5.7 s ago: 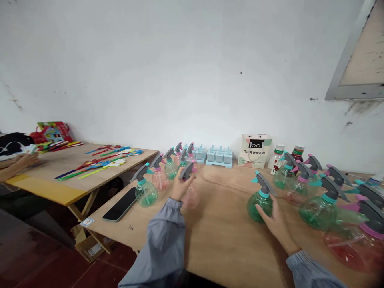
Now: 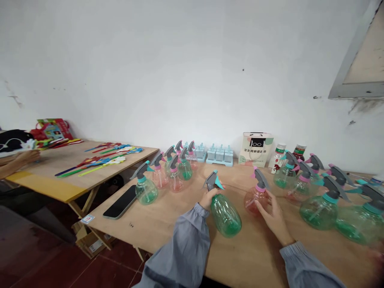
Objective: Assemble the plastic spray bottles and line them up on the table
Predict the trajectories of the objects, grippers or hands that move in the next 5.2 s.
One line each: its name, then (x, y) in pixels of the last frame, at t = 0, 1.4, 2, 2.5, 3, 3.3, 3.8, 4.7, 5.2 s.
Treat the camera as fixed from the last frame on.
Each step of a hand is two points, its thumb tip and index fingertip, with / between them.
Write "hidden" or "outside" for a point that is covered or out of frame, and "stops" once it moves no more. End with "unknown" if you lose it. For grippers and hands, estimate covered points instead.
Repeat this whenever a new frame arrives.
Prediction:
green spray bottle: (224, 210) (183, 200) (163, 195) stops
pink spray bottle: (257, 197) (256, 197) (256, 197) (257, 197) (255, 197) (241, 200) (230, 205) (227, 203) (230, 204)
green spray bottle: (321, 207) (321, 207) (321, 207) (321, 207) (321, 207) (321, 207) (321, 207) (259, 195) (260, 196)
left hand: (222, 191)/(221, 183) (190, 182)/(185, 176) (166, 179)/(154, 175) (160, 180)/(148, 177) (160, 184)/(143, 182) (230, 196)/(219, 174) (235, 193)/(230, 180) (224, 181)/(222, 179) unknown
right hand: (256, 201)/(263, 190) (256, 201)/(262, 190) (256, 201)/(262, 190) (256, 202)/(262, 189) (255, 202)/(261, 190) (244, 208)/(245, 194) (314, 202)/(364, 203) (256, 197)/(265, 186) (255, 200)/(270, 186)

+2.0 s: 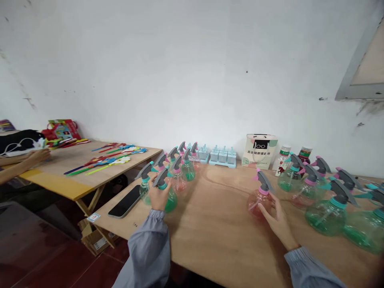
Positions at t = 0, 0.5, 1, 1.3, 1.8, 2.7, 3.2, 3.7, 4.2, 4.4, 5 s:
pink spray bottle: (260, 199) (261, 199) (259, 199) (244, 202) (234, 207) (230, 204) (233, 206) (236, 207) (239, 209) (238, 207) (230, 204)
green spray bottle: (327, 212) (327, 212) (327, 212) (327, 212) (327, 212) (263, 197) stops
left hand: (169, 179)/(158, 176) (164, 180)/(152, 177) (164, 184)/(147, 182) (233, 197)/(223, 176) (239, 195)/(233, 182) (227, 182)/(226, 180) unknown
right hand: (260, 204)/(266, 192) (259, 204)/(266, 191) (259, 204)/(265, 192) (248, 211)/(248, 196) (321, 206)/(374, 208) (260, 200)/(269, 189) (259, 202)/(274, 189) (234, 225)/(246, 202) (237, 223)/(247, 203) (236, 223)/(246, 201) (265, 202)/(278, 191)

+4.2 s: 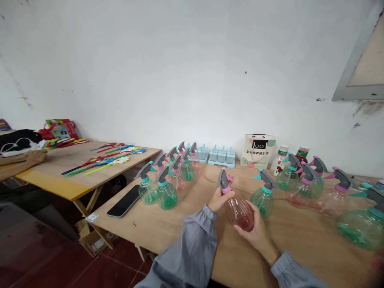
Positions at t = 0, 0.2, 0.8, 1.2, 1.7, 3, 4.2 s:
pink spray bottle: (238, 207) (236, 206) (229, 203) (227, 202) (228, 202) (227, 200) (207, 169)
left hand: (235, 190)/(231, 177) (235, 192)/(234, 184) (227, 183)/(222, 181) (225, 184)/(221, 181) (226, 184)/(223, 178) (225, 184)/(222, 182) (210, 178)/(203, 168)
right hand: (235, 222)/(246, 201) (235, 221)/(245, 200) (263, 201)/(276, 190) stops

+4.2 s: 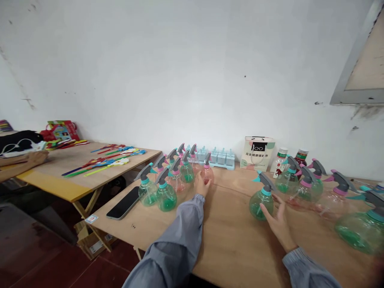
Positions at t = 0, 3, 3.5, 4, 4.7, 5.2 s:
pink spray bottle: (206, 171) (207, 163) stops
green spray bottle: (262, 202) (221, 207) stops
pink spray bottle: (302, 191) (267, 202) stops
left hand: (210, 181)/(203, 171) (218, 186)/(223, 180) (219, 186)/(222, 176) (217, 183)/(221, 180) (219, 187)/(221, 183) (221, 186)/(220, 184)

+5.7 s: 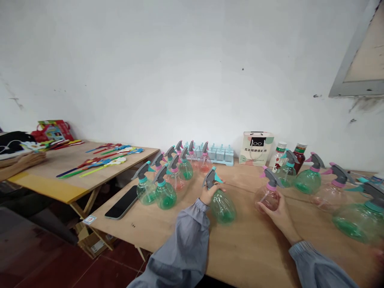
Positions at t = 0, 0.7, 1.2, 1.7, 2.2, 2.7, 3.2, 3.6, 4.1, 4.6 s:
green spray bottle: (221, 202) (202, 186) (201, 176) (201, 168) stops
pink spray bottle: (268, 196) (268, 196) (268, 197) (267, 196) (240, 200) (228, 203) (222, 201) (225, 203) stops
green spray bottle: (287, 172) (287, 172) (287, 172) (287, 172) (287, 172) (285, 171) (271, 193) (267, 197) stops
left hand: (221, 184)/(221, 182) (209, 174)/(201, 165) (206, 180)/(197, 170) (206, 171)/(195, 161) (245, 201)/(231, 175) (234, 194)/(228, 176) (228, 188)/(225, 179) (231, 188)/(228, 186) (230, 188)/(227, 185) (228, 188)/(223, 184)
right hand: (259, 201)/(272, 189) (259, 202)/(273, 190) (259, 201)/(272, 189) (258, 202)/(272, 189) (243, 209)/(248, 191) (277, 169)/(295, 168) (265, 198)/(279, 189) (263, 202)/(275, 192) stops

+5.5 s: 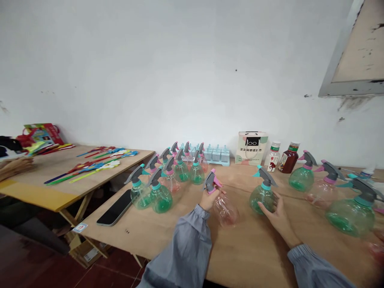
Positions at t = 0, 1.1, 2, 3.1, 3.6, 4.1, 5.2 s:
pink spray bottle: (224, 205) (189, 186) (186, 182) (189, 183) stops
green spray bottle: (263, 197) (263, 196) (261, 197) (221, 205) (219, 203) (219, 204) (219, 212)
pink spray bottle: (376, 250) (376, 250) (376, 250) (376, 250) (376, 250) (284, 215) (260, 196)
left hand: (223, 188)/(221, 187) (190, 176)/(186, 174) (189, 174)/(187, 172) (226, 192)/(216, 173) (224, 190)/(214, 172) (216, 183)/(219, 178) (218, 189)/(218, 187)

